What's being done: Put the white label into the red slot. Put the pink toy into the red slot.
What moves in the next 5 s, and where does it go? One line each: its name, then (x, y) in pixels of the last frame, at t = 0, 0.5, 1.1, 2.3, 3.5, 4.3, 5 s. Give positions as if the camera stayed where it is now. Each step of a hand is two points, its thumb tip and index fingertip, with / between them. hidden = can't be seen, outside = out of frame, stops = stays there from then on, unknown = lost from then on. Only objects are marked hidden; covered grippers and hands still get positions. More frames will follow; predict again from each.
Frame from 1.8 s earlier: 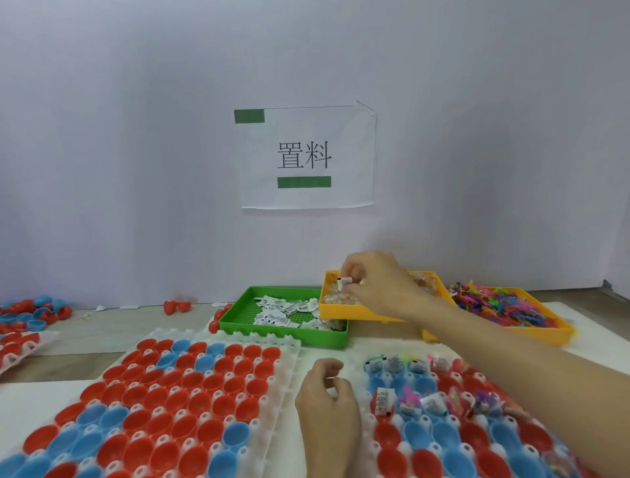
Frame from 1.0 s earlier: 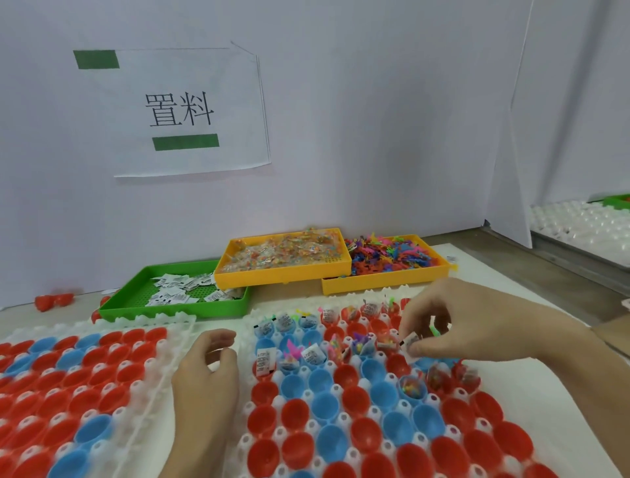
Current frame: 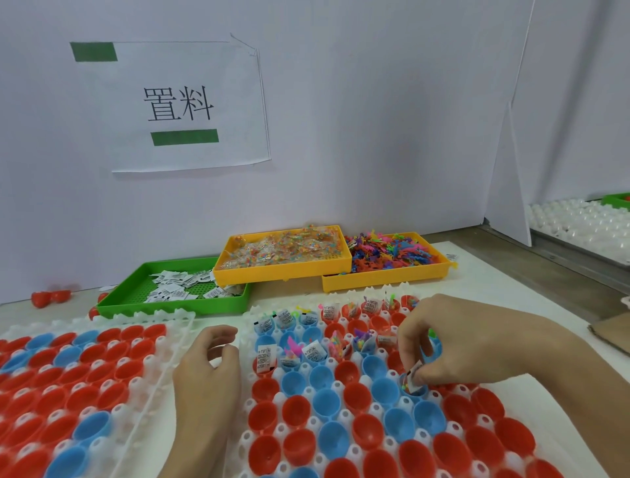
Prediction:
white label: (415, 375) (416, 385) stops
pink toy: hidden hidden hidden (376, 232) (386, 376) (381, 382) (381, 382)
left hand: (229, 346)/(242, 333) (228, 347)/(243, 332) (229, 347)/(243, 331) (229, 345)/(242, 332) (288, 333)/(301, 343) (297, 245)/(282, 250) (274, 233)/(279, 227)
right hand: (401, 382)/(409, 378) (406, 391)/(413, 385) (413, 383)/(400, 358) (380, 227)/(376, 226) (377, 359)/(381, 368) (364, 324)/(357, 329) (369, 310)/(361, 316)

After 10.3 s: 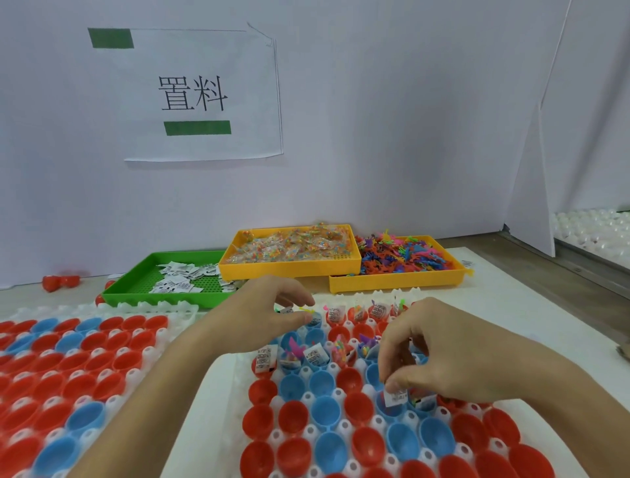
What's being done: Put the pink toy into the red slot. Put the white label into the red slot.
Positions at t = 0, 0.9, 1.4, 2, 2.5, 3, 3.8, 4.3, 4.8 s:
light blue toy: hidden hidden hidden hidden hidden (423, 243) (415, 233) (366, 305) (357, 393)
left hand: (315, 311)/(319, 304) (306, 295)/(311, 292) (255, 283)/(260, 278) (241, 313)/(254, 308) (237, 318)/(252, 314) stops

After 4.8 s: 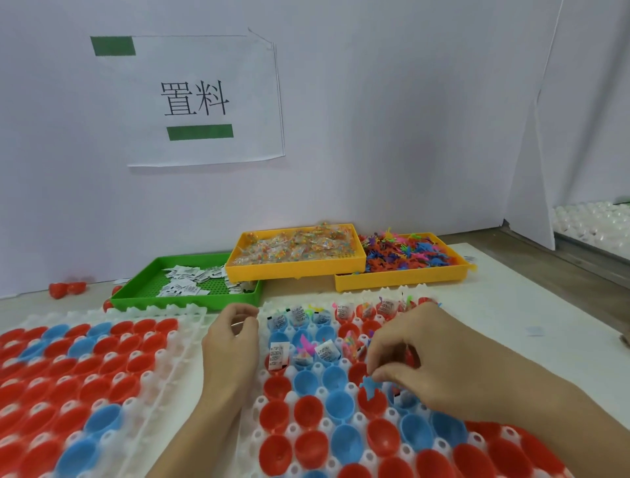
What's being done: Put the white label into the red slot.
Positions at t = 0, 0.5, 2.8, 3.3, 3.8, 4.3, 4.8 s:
left hand: (248, 317)/(261, 310) (248, 316)/(261, 309) (246, 318)/(257, 311) (247, 316)/(258, 310) (241, 312)/(250, 305) (188, 288)/(189, 286) (191, 283)/(191, 286)
right hand: (367, 367)/(369, 378) (362, 368)/(354, 367) unknown

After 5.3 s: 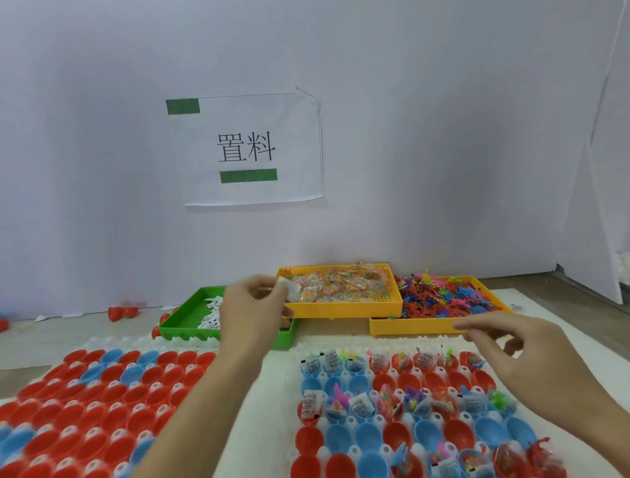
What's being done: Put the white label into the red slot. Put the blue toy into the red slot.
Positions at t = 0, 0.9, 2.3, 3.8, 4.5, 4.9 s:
white label: (289, 289) (391, 382) (412, 462) (416, 454) stops
dark blue toy: hidden hidden hidden (425, 296) (373, 464) (372, 463)
left hand: (280, 287)/(289, 288) (362, 380)/(383, 366) (279, 370)/(293, 361) (270, 372)/(286, 365) (272, 374)/(287, 365) (275, 375)/(288, 367)
right hand: (468, 335)/(451, 331) (390, 372)/(378, 357) (399, 475)/(408, 461) (427, 295)/(421, 297) (363, 435)/(355, 441) (367, 433)/(349, 437)

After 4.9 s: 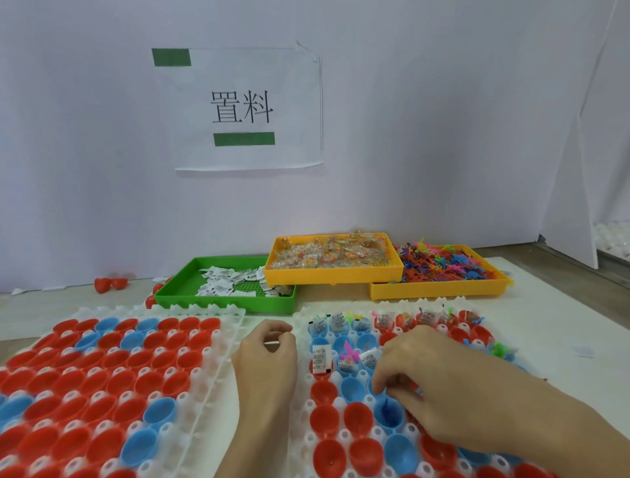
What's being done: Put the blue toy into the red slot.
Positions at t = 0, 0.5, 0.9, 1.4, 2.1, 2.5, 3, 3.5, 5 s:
dark blue toy: (387, 407) (384, 416) (384, 416) (384, 416) (384, 416) (384, 416) (384, 416) (388, 417) (363, 350)
small clear packet: hidden hidden hidden (352, 245) (380, 312) (376, 331) (387, 319) (393, 312) (377, 357)
left hand: (283, 335)/(297, 327) (282, 333)/(295, 328) (281, 334)/(296, 329) (281, 333)/(294, 326) (291, 318)/(307, 309) (381, 321)/(383, 324) (367, 338)/(374, 345) (390, 403)/(407, 404) (363, 325)/(375, 348)
right hand: (383, 380)/(364, 386) (369, 245)/(365, 246) (349, 260)/(350, 264) (356, 254)/(351, 250) (376, 306)/(370, 300) (373, 330)/(373, 323) (387, 312)/(383, 311) (397, 301)/(394, 302) (377, 352)/(370, 336)

